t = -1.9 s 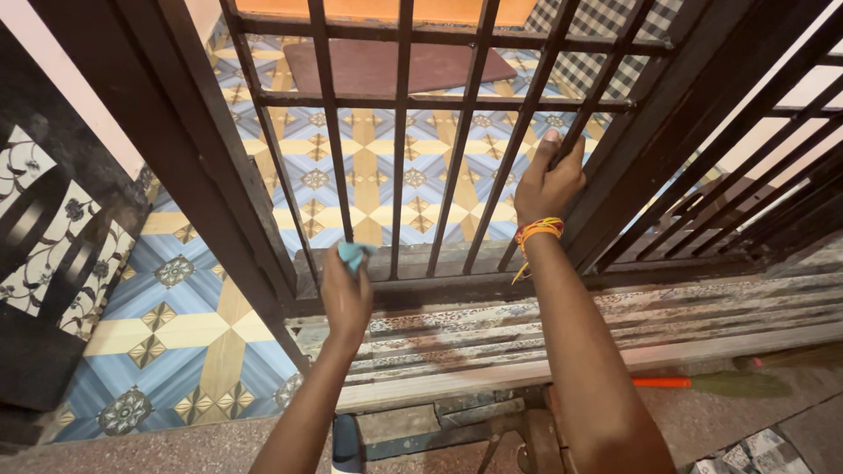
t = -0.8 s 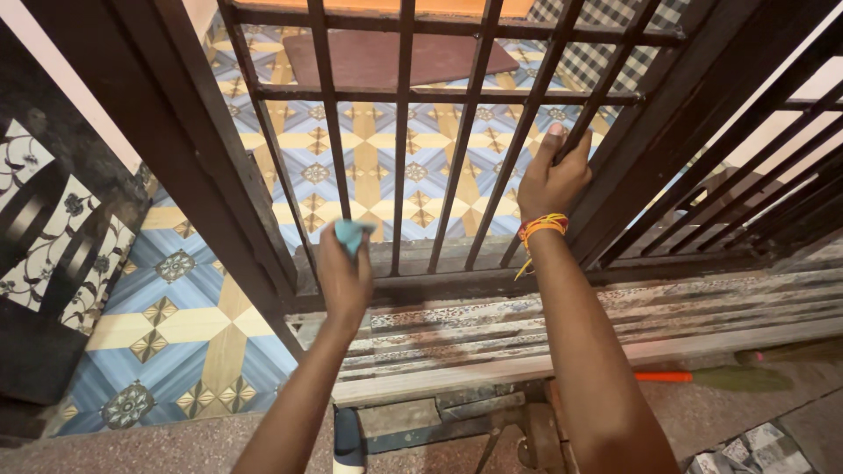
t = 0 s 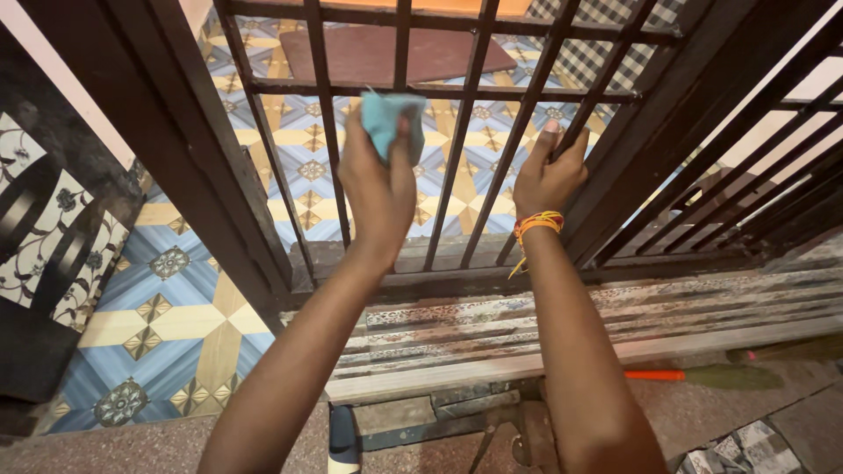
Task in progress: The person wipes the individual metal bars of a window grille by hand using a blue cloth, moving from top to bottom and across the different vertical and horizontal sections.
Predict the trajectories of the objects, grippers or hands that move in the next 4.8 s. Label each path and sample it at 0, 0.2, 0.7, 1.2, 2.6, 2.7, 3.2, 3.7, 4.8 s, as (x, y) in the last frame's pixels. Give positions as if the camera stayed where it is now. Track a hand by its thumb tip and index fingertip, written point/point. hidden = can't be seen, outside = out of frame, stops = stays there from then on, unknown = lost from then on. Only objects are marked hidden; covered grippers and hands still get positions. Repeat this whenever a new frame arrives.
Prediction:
blue cloth: (391, 122) (390, 137) (391, 237) (389, 181) (435, 185) (444, 169) (457, 154) (434, 251) (436, 250)
left hand: (400, 128)/(378, 105) (402, 141)/(383, 124) (403, 243)/(395, 230) (403, 185)/(359, 152) (437, 198)/(423, 162) (445, 180)/(433, 142) (466, 165)/(450, 142) (440, 255)/(431, 238) (438, 258)/(433, 238)

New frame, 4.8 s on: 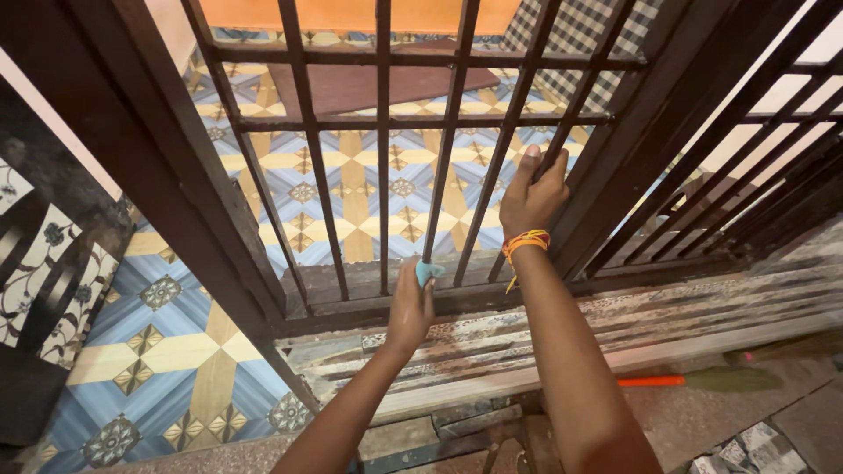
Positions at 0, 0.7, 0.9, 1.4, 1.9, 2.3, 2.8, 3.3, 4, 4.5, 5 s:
blue cloth: (427, 273) (440, 184) (434, 223) (425, 271) (424, 273) (426, 273) (428, 274) (424, 268) (437, 202) (424, 268) (445, 157)
left hand: (429, 280)/(423, 260) (451, 191)/(436, 167) (441, 229)/(427, 211) (429, 278)/(423, 260) (430, 277)/(423, 261) (430, 277)/(422, 259) (429, 283)/(427, 265) (429, 271)/(423, 260) (445, 207)/(441, 200) (430, 267)/(425, 262) (456, 159)/(451, 151)

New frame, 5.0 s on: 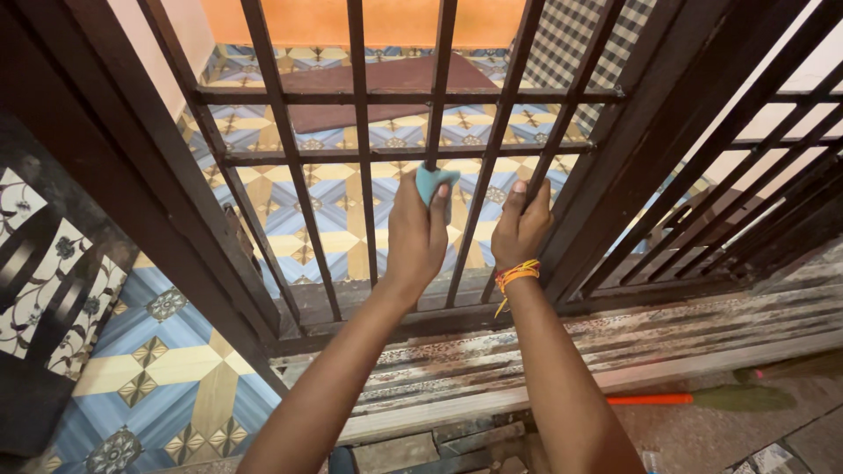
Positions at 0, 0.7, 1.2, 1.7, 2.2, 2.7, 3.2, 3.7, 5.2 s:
blue cloth: (432, 183) (418, 290) (429, 200) (421, 277) (420, 260) (425, 236) (420, 290) (433, 194) (430, 215)
left hand: (442, 186)/(439, 177) (423, 293)/(419, 280) (440, 205)/(426, 187) (428, 279)/(425, 270) (429, 261)/(420, 253) (432, 238)/(424, 222) (424, 292)/(418, 287) (441, 194)/(433, 186) (437, 216)/(432, 204)

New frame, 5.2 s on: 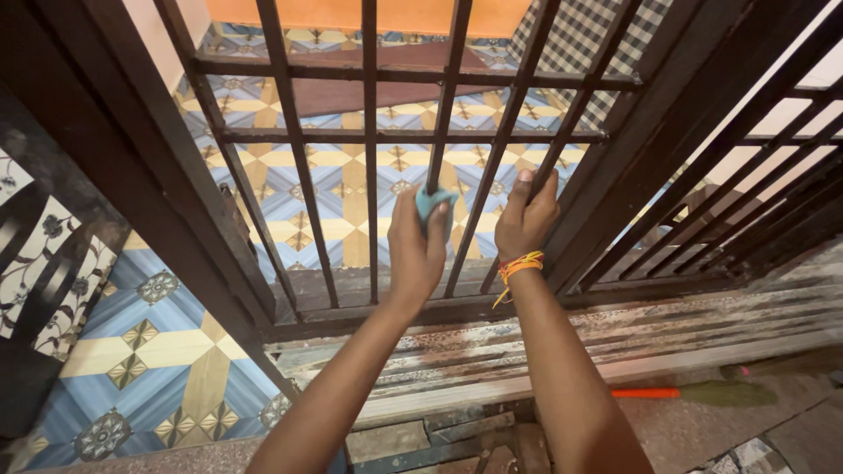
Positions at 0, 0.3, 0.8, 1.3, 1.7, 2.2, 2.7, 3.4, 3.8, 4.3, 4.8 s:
blue cloth: (432, 203) (417, 269) (420, 251) (435, 191) (420, 274) (427, 215) (428, 219) (417, 272) (432, 206) (409, 283) (370, 217)
left hand: (439, 203)/(435, 191) (427, 268)/(426, 264) (430, 251)/(422, 238) (444, 192)/(436, 172) (426, 276)/(419, 264) (436, 215)/(426, 201) (433, 222)/(427, 204) (423, 271)/(417, 256) (438, 207)/(426, 183) (411, 292)/(405, 269) (367, 218)/(345, 181)

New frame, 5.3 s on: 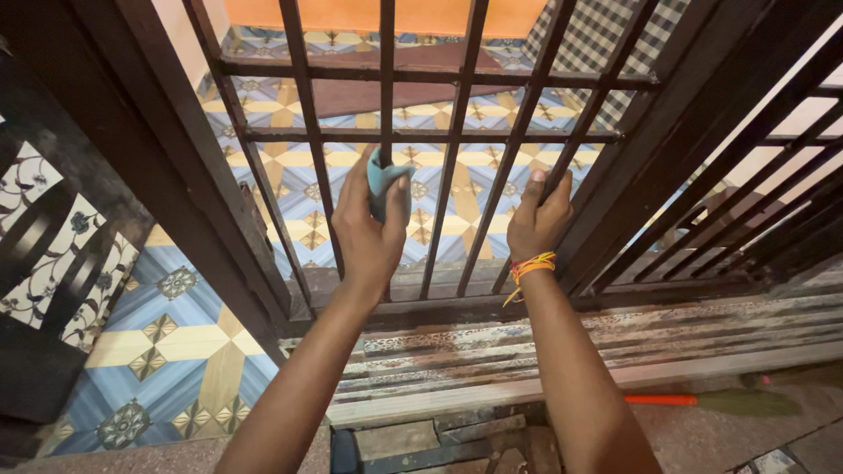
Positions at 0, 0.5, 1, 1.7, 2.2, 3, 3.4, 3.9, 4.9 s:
blue cloth: (386, 178) (387, 285) (385, 238) (391, 267) (387, 215) (386, 283) (386, 238) (329, 209) (311, 173)
left hand: (397, 178)/(373, 146) (393, 287)/(380, 265) (393, 228)/(372, 205) (394, 269)/(385, 252) (397, 211)/(379, 186) (392, 286)/(384, 271) (394, 236)/(376, 213) (340, 207)/(308, 183) (329, 181)/(296, 152)

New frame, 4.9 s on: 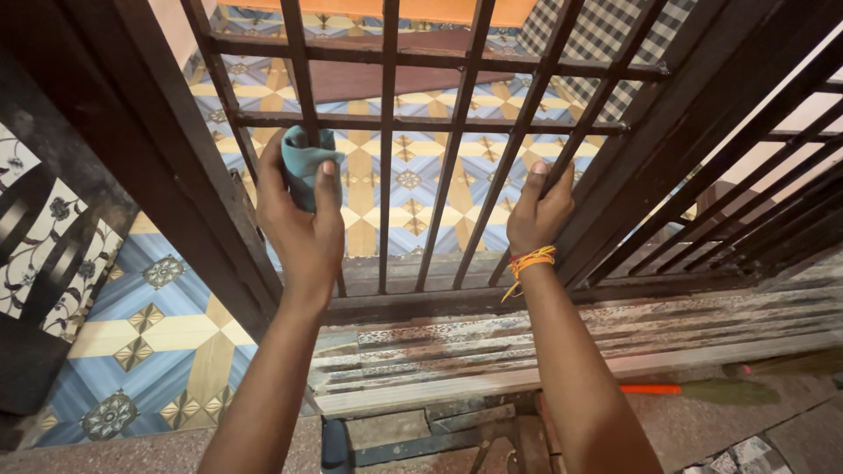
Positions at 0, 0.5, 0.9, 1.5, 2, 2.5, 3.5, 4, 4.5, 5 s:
blue cloth: (307, 162) (337, 269) (333, 262) (243, 197) (255, 193) (300, 305) (174, 139) (263, 255) (294, 305) (318, 323)
left hand: (326, 171)/(291, 141) (346, 274)/(329, 255) (343, 264)/(322, 247) (263, 203)/(222, 188) (273, 202)/(242, 174) (309, 307)/(291, 291) (166, 143)/(153, 137) (254, 274)/(261, 258) (298, 324)/(293, 304) (326, 323)/(309, 315)

